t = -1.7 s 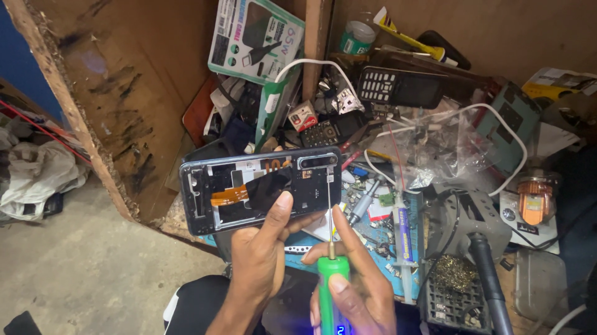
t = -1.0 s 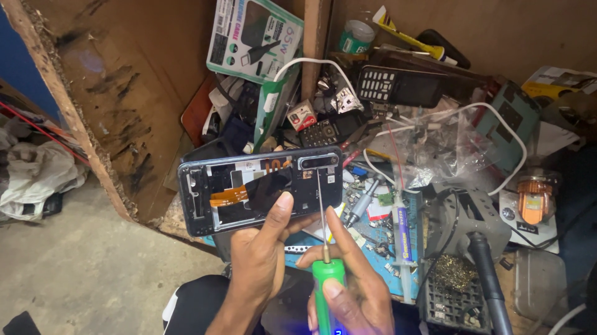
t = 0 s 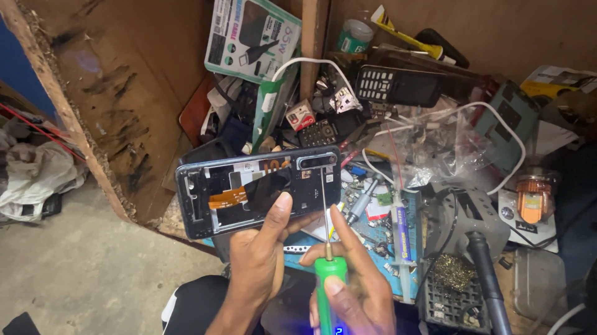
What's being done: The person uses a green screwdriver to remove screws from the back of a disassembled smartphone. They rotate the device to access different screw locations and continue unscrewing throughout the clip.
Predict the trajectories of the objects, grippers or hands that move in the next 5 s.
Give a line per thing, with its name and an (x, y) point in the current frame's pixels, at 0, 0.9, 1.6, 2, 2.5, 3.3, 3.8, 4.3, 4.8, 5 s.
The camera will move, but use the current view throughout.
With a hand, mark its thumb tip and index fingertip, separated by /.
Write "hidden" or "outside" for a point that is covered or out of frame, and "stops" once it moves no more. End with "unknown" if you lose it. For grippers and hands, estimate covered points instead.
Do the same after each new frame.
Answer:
opened dark smartphone with orange flex cable: (258, 191) (257, 191) (258, 192) (257, 192) (258, 192) (295, 189) (338, 250) (300, 221) stops
green electric screwdriver: (332, 293) (333, 294) (332, 294) (336, 293) (333, 293) (358, 281) (371, 273) (361, 276) (333, 296) (331, 298)
left hand: (282, 201)/(292, 182) (281, 201)/(291, 181) (282, 199)/(287, 177) (282, 201)/(290, 179) (282, 202)/(292, 181) (302, 242)/(315, 226) (301, 215)/(339, 190) (297, 211)/(293, 170) (292, 200)/(284, 166) (294, 202)/(286, 163)
right hand: (332, 277)/(339, 215) (333, 281)/(343, 214) (331, 282)/(342, 217) (339, 279)/(347, 215) (333, 281)/(344, 213) (380, 268)/(375, 204) (388, 249)/(388, 201) (370, 261)/(387, 203) (338, 280)/(330, 219) (337, 282)/(324, 223)

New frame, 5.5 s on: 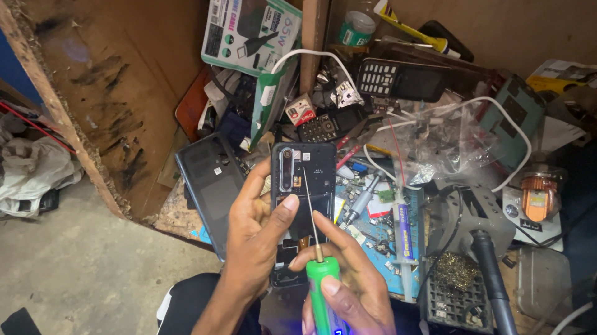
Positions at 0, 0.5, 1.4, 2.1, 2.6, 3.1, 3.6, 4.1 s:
opened dark smartphone with orange flex cable: (303, 213) (291, 204) (282, 221) (278, 217) (282, 223) (325, 209) (343, 200) (300, 170)
green electric screwdriver: (327, 295) (327, 296) (322, 307) (321, 307) (330, 295) (347, 290) (352, 285) (352, 275)
left hand: (296, 198)/(288, 157) (279, 187)/(249, 141) (253, 181)/(260, 198) (245, 173)/(256, 198) (247, 173)/(257, 200) (236, 176)/(213, 165) (308, 209)/(316, 178) (291, 188)/(278, 158)
right hand: (333, 279)/(321, 219) (330, 284)/(320, 221) (334, 294)/(293, 240) (329, 302)/(285, 245) (334, 292)/(313, 235) (359, 285)/(326, 223) (361, 275)/(340, 218) (367, 261)/(356, 205)

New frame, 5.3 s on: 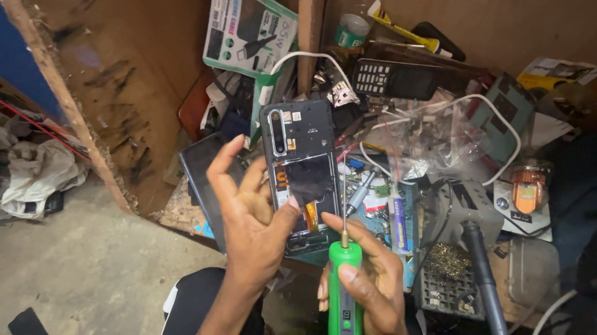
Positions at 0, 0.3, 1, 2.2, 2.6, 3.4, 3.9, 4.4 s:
opened dark smartphone with orange flex cable: (302, 177) (280, 191) (267, 207) (269, 212) (268, 217) (307, 189) (294, 194) (280, 201)
green electric screwdriver: (345, 280) (338, 285) (337, 287) (343, 285) (343, 284) (359, 271) (350, 273) (344, 276)
left hand: (298, 197)/(246, 144) (293, 193)/(286, 185) (231, 175)/(226, 170) (279, 193)/(251, 186) (228, 164)/(206, 161) (347, 235)/(329, 242) (311, 209)/(309, 196) (314, 204)/(302, 183)
right hand: (347, 270)/(331, 220) (337, 280)/(320, 228) (334, 283)/(315, 233) (341, 277)/(320, 229) (343, 274)/(321, 233) (375, 250)/(349, 212) (357, 256)/(341, 215) (345, 264)/(334, 218)

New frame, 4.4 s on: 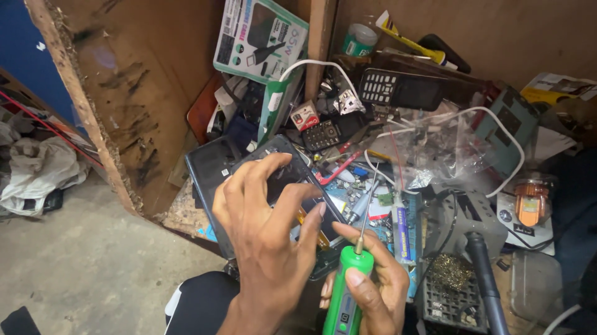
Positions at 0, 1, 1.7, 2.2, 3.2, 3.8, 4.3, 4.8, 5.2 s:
opened dark smartphone with orange flex cable: (289, 207) (294, 203) (287, 206) (276, 187) (291, 191) (295, 192) (295, 193) (290, 201) (309, 218)
green electric screwdriver: (349, 284) (352, 282) (353, 285) (326, 293) (328, 290) (329, 293) (326, 296) (326, 299) (317, 303)
left hand: (322, 211)/(312, 190) (323, 210)/(312, 187) (273, 181)/(252, 159) (252, 182)/(234, 174) (271, 189)/(269, 183) (274, 191)/(273, 183) (273, 190)/(267, 180) (275, 187)/(248, 157) (280, 187)/(291, 180)
right hand: (351, 271)/(338, 225) (358, 272)/(343, 228) (357, 273)/(347, 223) (328, 276)/(327, 216) (330, 271)/(329, 212) (332, 273)/(332, 210) (330, 282)/(327, 213) (329, 293)/(326, 221) (320, 299)/(316, 228)

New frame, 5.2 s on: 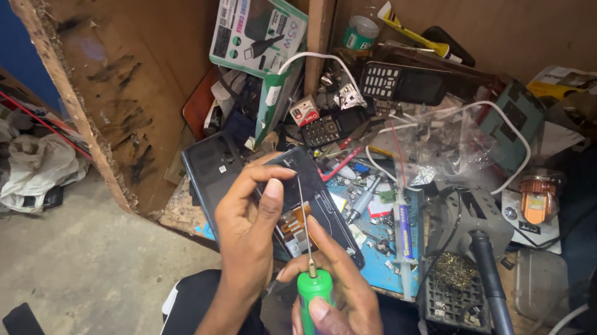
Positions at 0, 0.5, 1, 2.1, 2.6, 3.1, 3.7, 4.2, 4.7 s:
opened dark smartphone with orange flex cable: (308, 216) (297, 220) (291, 221) (281, 233) (279, 239) (272, 236) (293, 230) (354, 197) (353, 198)
green electric screwdriver: (317, 302) (308, 308) (324, 313) (321, 324) (319, 328) (339, 316) (338, 312) (364, 295) (365, 294)
left hand: (277, 184)/(289, 177) (268, 181)/(271, 189) (254, 178)/(261, 193) (269, 193)/(269, 193) (258, 187)/(262, 200) (233, 179)/(241, 198) (233, 191)/(246, 199) (272, 209)/(245, 167) (286, 198)/(280, 190)
right hand: (319, 298)/(316, 226) (308, 305)/(292, 234) (334, 302)/(280, 250) (314, 325)/(286, 250) (311, 330)/(280, 255) (340, 313)/(312, 238) (334, 308)/(310, 241) (383, 277)/(362, 211) (384, 274)/(364, 209)

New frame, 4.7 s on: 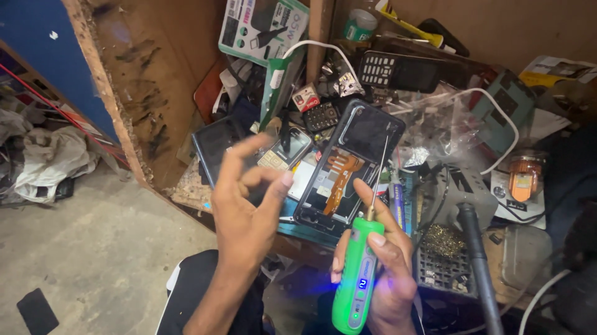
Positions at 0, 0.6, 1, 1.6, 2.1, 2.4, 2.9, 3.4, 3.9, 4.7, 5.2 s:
opened dark smartphone with orange flex cable: (350, 170) (340, 171) (321, 174) (303, 178) (305, 179) (304, 179) (305, 178) (304, 178) (303, 178) (303, 177) (298, 172)
green electric screwdriver: (360, 258) (359, 255) (339, 262) (354, 256) (332, 267) (331, 268) (329, 268) (330, 268) (330, 269) (326, 270) (325, 271)
left hand: (287, 169)/(282, 163) (320, 194)/(316, 167) (280, 176)/(286, 156) (265, 173)/(272, 153) (268, 174)/(274, 152) (267, 172)/(272, 151) (268, 173)/(274, 152) (267, 173)/(273, 151) (265, 174)/(273, 152) (268, 173)/(274, 152) (266, 171)/(259, 147)
right hand: (378, 235)/(361, 183) (379, 230)/(358, 180) (345, 243)/(346, 181) (373, 230)/(360, 176) (336, 245)/(320, 190) (335, 245)/(318, 192) (333, 246)/(321, 188) (334, 246)/(320, 190) (333, 246)/(320, 190) (327, 250)/(318, 192) (328, 252)/(315, 193)

